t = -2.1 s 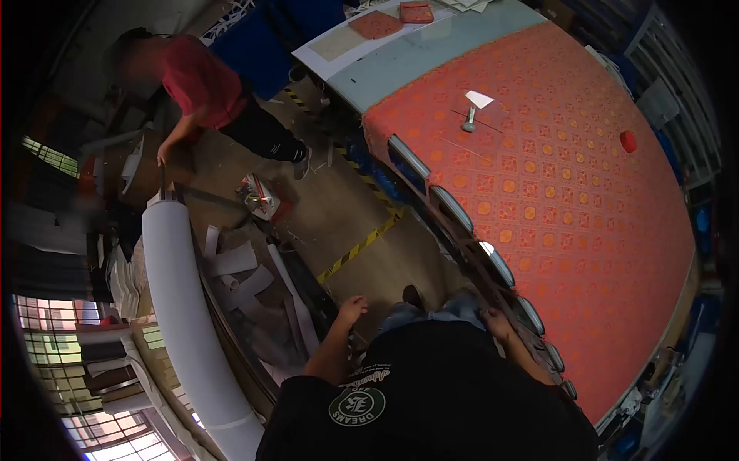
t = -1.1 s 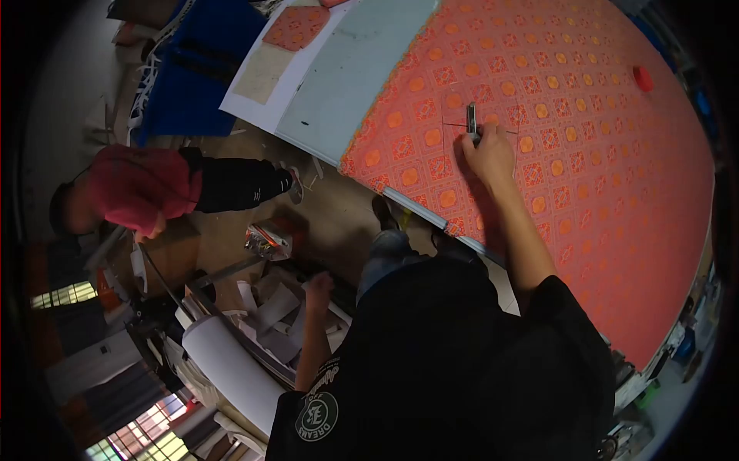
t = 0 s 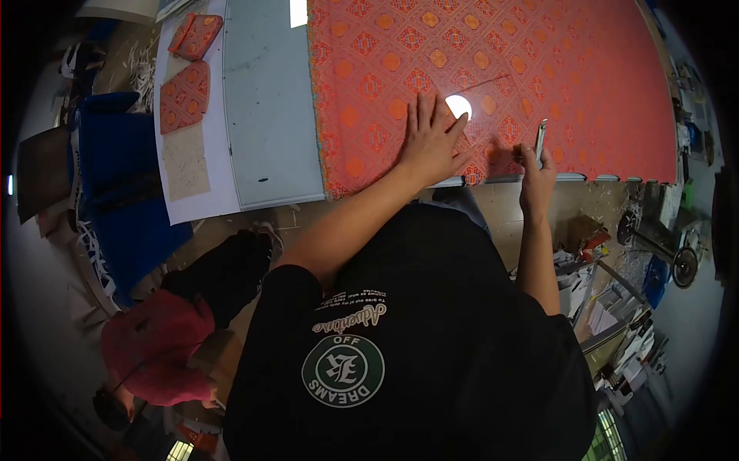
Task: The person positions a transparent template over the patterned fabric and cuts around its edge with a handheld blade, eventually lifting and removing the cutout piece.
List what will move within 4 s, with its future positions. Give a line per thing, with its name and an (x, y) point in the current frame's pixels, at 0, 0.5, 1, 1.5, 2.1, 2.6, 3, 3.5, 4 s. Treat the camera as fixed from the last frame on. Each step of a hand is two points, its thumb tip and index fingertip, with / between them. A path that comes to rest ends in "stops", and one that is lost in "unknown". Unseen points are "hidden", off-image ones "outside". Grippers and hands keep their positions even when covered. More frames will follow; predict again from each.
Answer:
grey-handled utility knife: (539, 143) (531, 135) (528, 113) (534, 109) (535, 118) (570, 128) (564, 123) (559, 124) (568, 120)
transparent template with black line: (476, 86) (517, 109) (519, 88) (527, 86) (502, 90) stops
left hand: (469, 150)/(465, 114) (396, 136)/(376, 118) (388, 111)/(370, 97) (402, 116)/(373, 104) (441, 116)/(419, 84) (498, 141)/(483, 101) (500, 139)/(482, 98) stops
right hand: (525, 144)/(519, 146) (530, 141)/(530, 132) (526, 117)/(528, 98) (528, 113)/(532, 97) (528, 122)/(523, 114) (571, 136)/(569, 128) (570, 128)/(566, 125) stops

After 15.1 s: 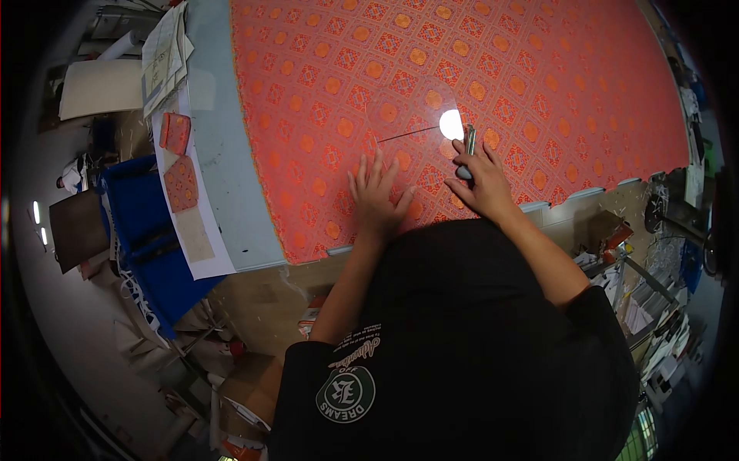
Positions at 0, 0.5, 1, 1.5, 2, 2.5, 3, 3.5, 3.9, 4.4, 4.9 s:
grey-handled utility knife: (469, 151) (493, 154) (512, 184) (503, 182) (496, 185) (495, 185) (501, 186) (493, 185) (488, 185) stops
right hand: (450, 182)/(458, 160) (467, 171)/(479, 156) (505, 178)/(513, 179) (499, 185)/(506, 179) (488, 188)/(494, 184) (488, 188)/(498, 183) (494, 187)/(501, 181) (486, 188)/(495, 181) (480, 187)/(490, 179) stops

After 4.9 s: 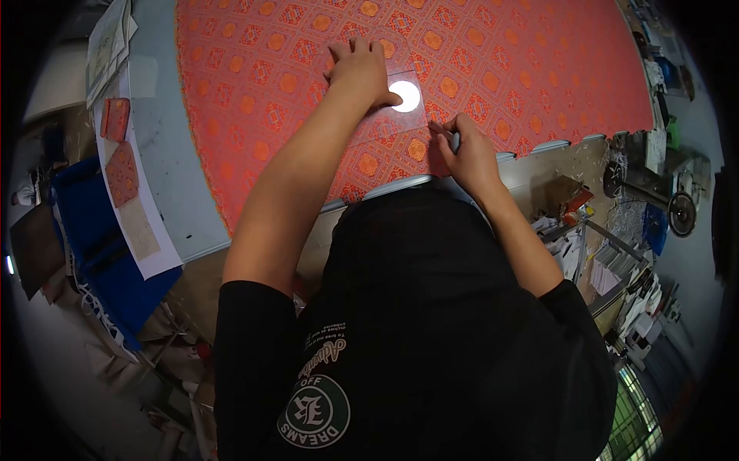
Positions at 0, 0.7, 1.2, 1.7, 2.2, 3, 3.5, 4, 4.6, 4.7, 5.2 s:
grey-handled utility knife: (445, 133) (430, 68) (416, 32) (418, 31) (406, 19) (414, 31) (401, 35) (403, 35) (403, 16) (398, 13) (327, 25)
left hand: (394, 100)/(374, 46) (396, 101)/(375, 45) (394, 102)/(374, 45) (390, 102)/(380, 43) (386, 105)/(390, 46) (392, 101)/(388, 45) (395, 102)/(384, 42) (395, 100)/(382, 45) (387, 101)/(366, 45) stops
right hand: (439, 138)/(449, 130) (421, 69)/(434, 62) (408, 36)/(419, 26) (414, 35)/(419, 26) (406, 20)/(397, 16) (408, 36)/(408, 28) (391, 34)/(402, 30) (392, 33)/(406, 30) (400, 22)/(400, 12) (397, 21)/(394, 10) (330, 33)/(321, 25)

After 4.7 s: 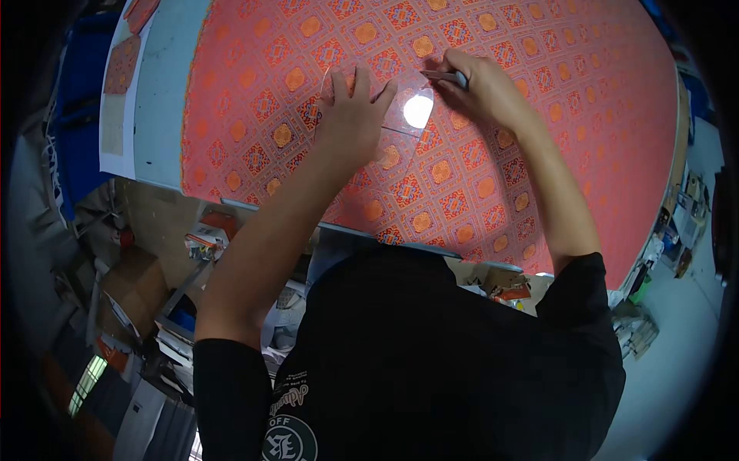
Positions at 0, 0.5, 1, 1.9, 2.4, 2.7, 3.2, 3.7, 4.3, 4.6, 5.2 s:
grey-handled utility knife: (445, 76) (366, 43) (352, 43) (352, 59) (346, 64) (346, 63) (355, 74) (351, 70) (382, 78) (414, 193) (408, 202)
transparent template with black line: (371, 124) (370, 123) (374, 125) (375, 125) (377, 126) (372, 125) (348, 121) (358, 118) (356, 121) (370, 118) hidden
left hand: (377, 152)/(392, 85) (374, 149)/(390, 88) (371, 128)/(389, 83) (374, 145)/(368, 80) (372, 153)/(363, 89) (356, 150)/(358, 91) (346, 157)/(356, 95) (349, 153)/(361, 98) (345, 154)/(357, 94) (347, 152)/(349, 97) unknown
right hand: (437, 83)/(443, 70) (363, 54)/(360, 40) (354, 51)/(346, 41) (348, 67)/(350, 53) (342, 70)/(349, 57) (341, 69)/(350, 58) (345, 78)/(362, 71) (341, 71)/(356, 65) (365, 79)/(383, 72) (417, 195)/(415, 185) (417, 205)/(414, 199)

